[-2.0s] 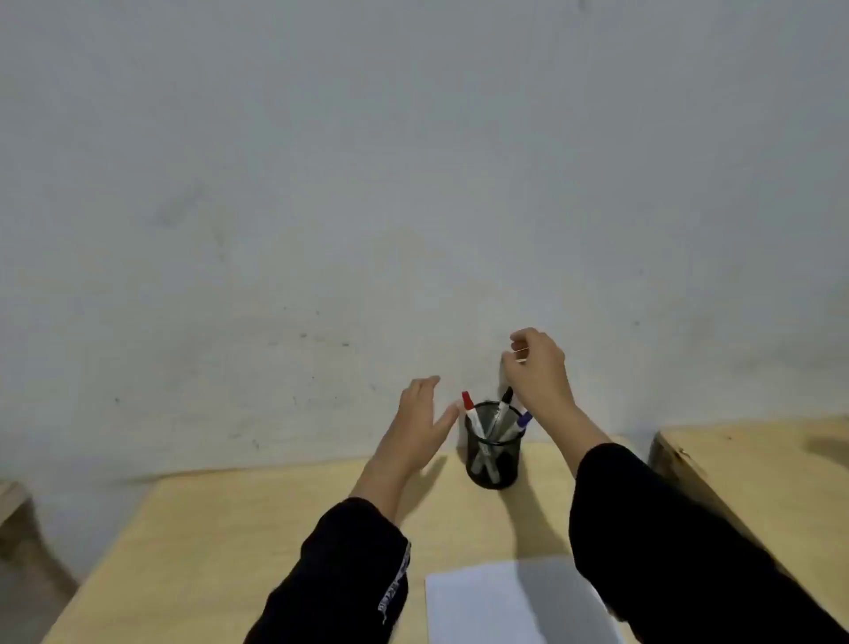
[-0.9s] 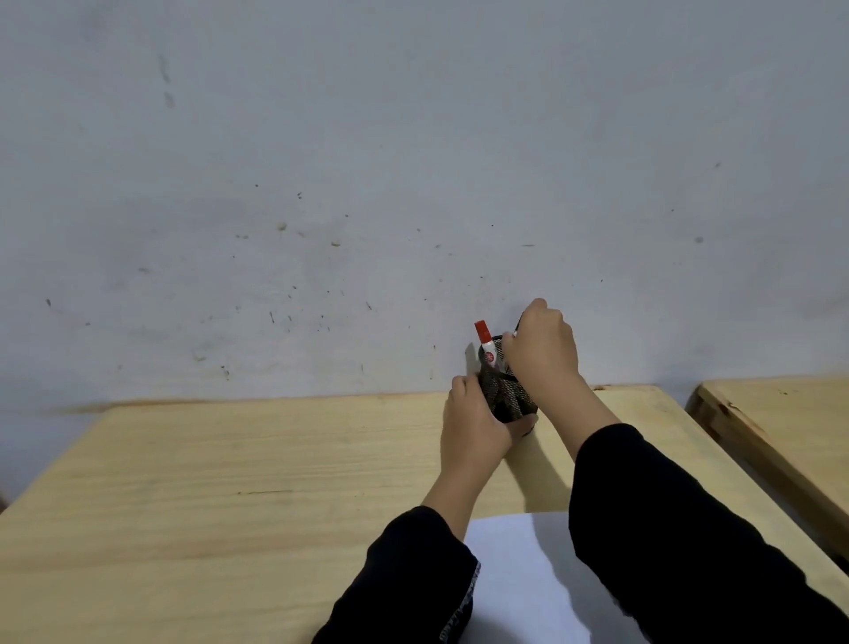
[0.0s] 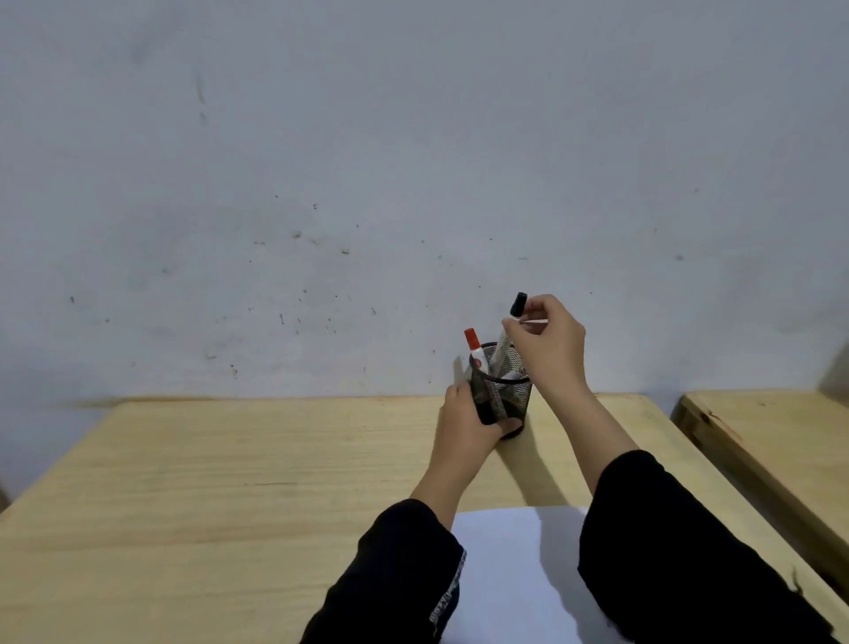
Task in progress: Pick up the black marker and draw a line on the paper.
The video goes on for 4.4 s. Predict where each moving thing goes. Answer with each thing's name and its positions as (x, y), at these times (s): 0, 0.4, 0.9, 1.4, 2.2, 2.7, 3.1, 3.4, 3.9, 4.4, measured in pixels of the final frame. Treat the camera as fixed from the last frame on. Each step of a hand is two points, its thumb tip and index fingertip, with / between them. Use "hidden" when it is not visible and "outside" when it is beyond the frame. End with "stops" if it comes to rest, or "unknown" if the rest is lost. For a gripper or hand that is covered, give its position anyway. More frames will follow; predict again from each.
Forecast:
black marker: (504, 340) (567, 373) (537, 478) (535, 452) (560, 446) (582, 448) (579, 456) (598, 481) (549, 466) (483, 493)
black marker cap: (519, 304) (569, 319) (532, 481) (474, 451) (470, 475) (388, 490) (382, 515) (382, 539) stops
left hand: (521, 419)/(485, 388) (491, 410)/(481, 401) (516, 428)/(523, 431) (457, 405)/(465, 407) (453, 420)/(465, 415) (392, 448)/(398, 448) (389, 490)/(394, 486) (398, 483)/(383, 455) (446, 597)/(446, 542) (448, 610)/(433, 588)
right hand: (508, 317)/(515, 308) (553, 329)/(556, 311) (524, 456)/(511, 432) (539, 448)/(539, 438) (495, 432)/(500, 422) (508, 430)/(513, 414) (509, 443)/(514, 435) (521, 461)/(525, 454) (483, 450)/(486, 449) (441, 501)/(448, 500)

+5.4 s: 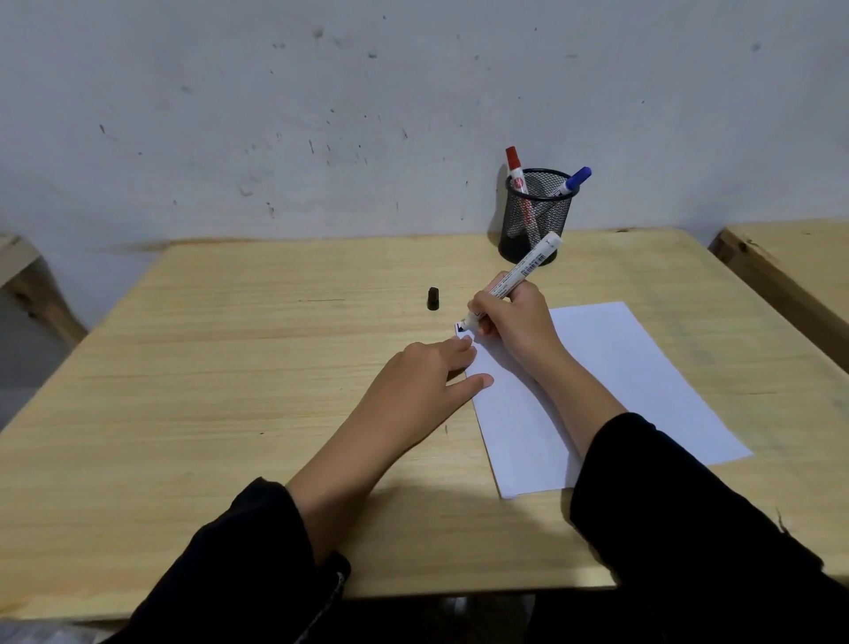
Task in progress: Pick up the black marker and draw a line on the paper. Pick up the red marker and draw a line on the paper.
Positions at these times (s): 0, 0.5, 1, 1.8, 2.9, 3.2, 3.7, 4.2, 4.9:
black marker: (511, 281) (538, 275) (547, 277) (569, 249) (545, 202) (583, 146) (601, 128) (566, 162) (556, 176)
black marker cap: (434, 299) (434, 299) (430, 287) (492, 249) (522, 104) (599, 60) (651, 77) (599, 122) (569, 141)
left hand: (490, 376)/(467, 375) (482, 366)/(478, 347) (444, 291)/(439, 290) (489, 254)/(487, 242) (528, 115)/(526, 91) (573, 100)/(549, 95) (564, 230)/(530, 200) stops
right hand: (476, 303)/(477, 299) (487, 279)/(489, 280) (499, 269)/(500, 264) (512, 245)/(515, 240) (537, 232)/(534, 212) (562, 175)/(573, 166) (579, 142)/(587, 131) (562, 163)/(559, 160) (584, 109)/(584, 95)

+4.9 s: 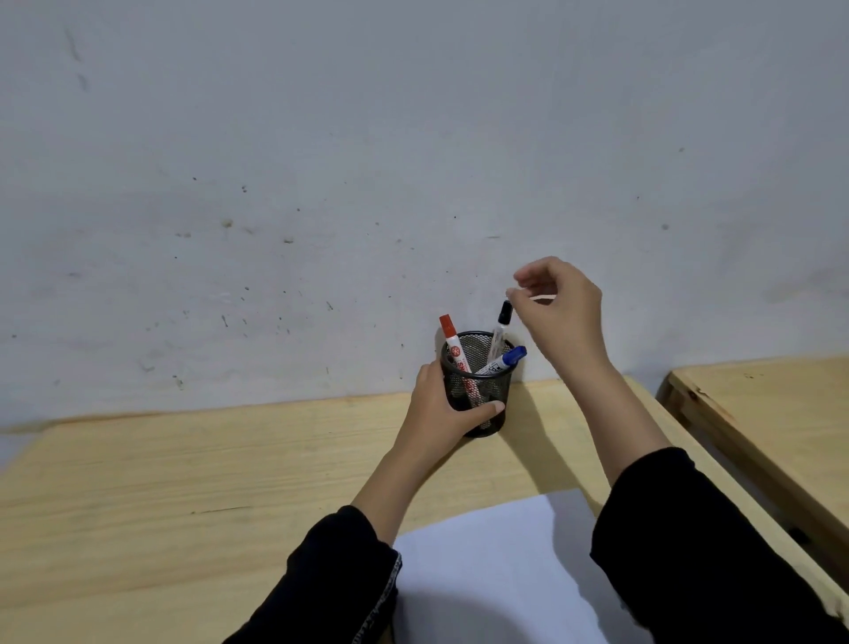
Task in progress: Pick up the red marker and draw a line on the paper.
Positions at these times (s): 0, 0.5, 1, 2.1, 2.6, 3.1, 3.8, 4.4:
red marker: (464, 368) (461, 358) (471, 335) (485, 476) (557, 457) (546, 466) (506, 444) (463, 501)
red marker cap: (447, 325) (450, 325) (469, 292) (437, 430) (446, 443) (438, 458) (368, 504) (327, 530)
left hand: (503, 403)/(470, 360) (499, 403)/(465, 371) (505, 402)/(470, 368) (452, 431)/(459, 434) (438, 432)/(447, 427) (426, 439)/(439, 441) (344, 512)/(334, 508) outside/(412, 611)
right hand: (513, 289)/(511, 278) (459, 342)/(465, 346) (465, 320)/(470, 316) (481, 472)/(469, 455) (560, 457)/(577, 441) (470, 475)/(471, 452) (446, 447)/(448, 438) (413, 499)/(413, 507)

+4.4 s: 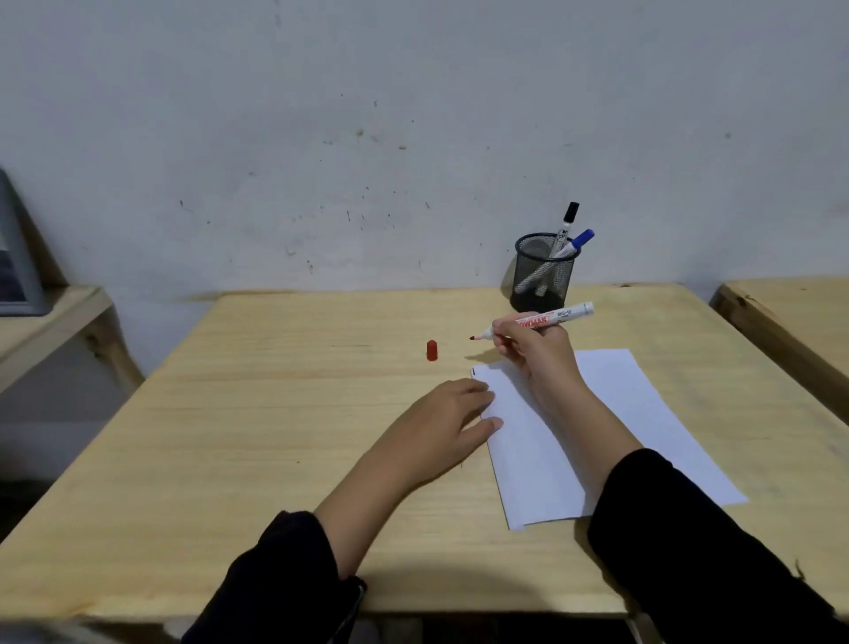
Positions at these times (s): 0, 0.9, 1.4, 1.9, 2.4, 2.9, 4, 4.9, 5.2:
red marker: (535, 321) (527, 330) (528, 331) (527, 331) (557, 319) (597, 284) (605, 286) (583, 227) (594, 208)
red marker cap: (431, 349) (431, 349) (431, 349) (431, 349) (431, 349) (436, 343) (526, 296) (585, 174) (627, 170)
left hand: (500, 412)/(492, 396) (500, 416)/(494, 390) (501, 418)/(495, 392) (499, 416)/(495, 391) (502, 412)/(494, 393) (443, 347)/(439, 340) (522, 297)/(529, 289) (558, 184)/(555, 203) (549, 282)/(523, 257)
right hand: (496, 325)/(497, 327) (492, 335)/(497, 341) (492, 336)/(497, 341) (493, 343)/(499, 350) (515, 316)/(516, 318) (549, 281)/(550, 280) (546, 285)/(556, 286) (572, 245)/(580, 237) (578, 214)/(585, 204)

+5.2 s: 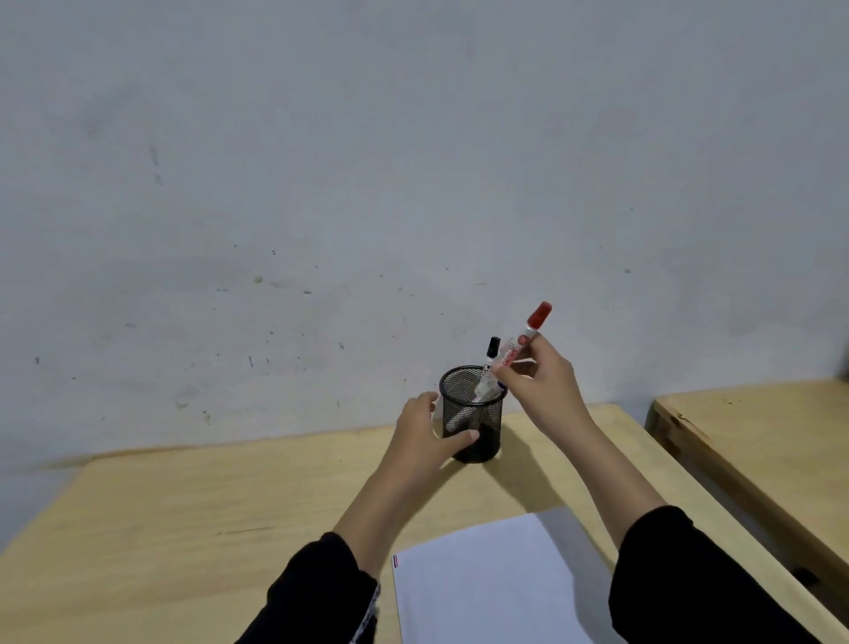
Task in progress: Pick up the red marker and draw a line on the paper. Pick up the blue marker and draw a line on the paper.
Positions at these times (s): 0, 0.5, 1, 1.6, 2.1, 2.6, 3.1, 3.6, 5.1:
red marker: (511, 356) (468, 386) (463, 395) stops
blue marker: (464, 414) hidden hidden (481, 395) (492, 389) (536, 385) (522, 492) (511, 484) (500, 488)
red marker cap: (539, 315) (470, 350) (465, 366) (456, 352) stops
blue marker cap: hidden hidden hidden (507, 377) (511, 358) (535, 329) (507, 461) (438, 438) (359, 527)
left hand: (477, 431)/(448, 399) (489, 436)/(460, 397) (491, 436)/(461, 398) (491, 436)/(462, 395) (489, 436)/(459, 407) (453, 394)/(454, 390) (506, 442)/(505, 450) (422, 428)/(429, 429) (365, 536)/(361, 533)
right hand: (496, 362)/(502, 352) (459, 389)/(466, 388) (459, 387)/(459, 381) (491, 386)/(494, 378) (494, 371)/(505, 360) (519, 346)/(532, 333) (503, 466)/(489, 445) (528, 480)/(524, 464) (469, 457)/(467, 460)

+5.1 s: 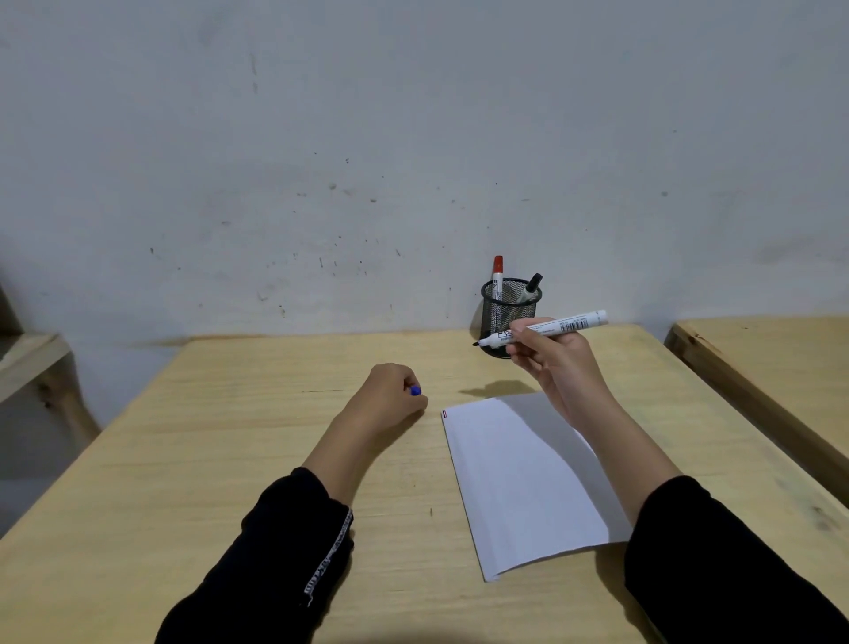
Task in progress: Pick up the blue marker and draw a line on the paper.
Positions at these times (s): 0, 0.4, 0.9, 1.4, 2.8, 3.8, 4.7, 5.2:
blue marker: (543, 329) (508, 342) (495, 375) (493, 372) (525, 343) (578, 331) (557, 295) (552, 272)
blue marker cap: (415, 390) (416, 394) (416, 394) (416, 394) (416, 394) (480, 347) (495, 302) (536, 218)
left hand: (420, 396)/(416, 396) (438, 417)/(441, 408) (462, 453)/(462, 434) (461, 452)/(460, 433) (462, 435)/(459, 426) (473, 345)/(474, 339) (486, 297)/(491, 296) (539, 199)/(531, 191)
right hand: (513, 325)/(512, 326) (471, 347)/(476, 344) (464, 388)/(473, 379) (461, 384)/(469, 378) (484, 350)/(494, 348) (524, 335)/(541, 334) (553, 290)/(560, 290) (543, 285)/(543, 271)

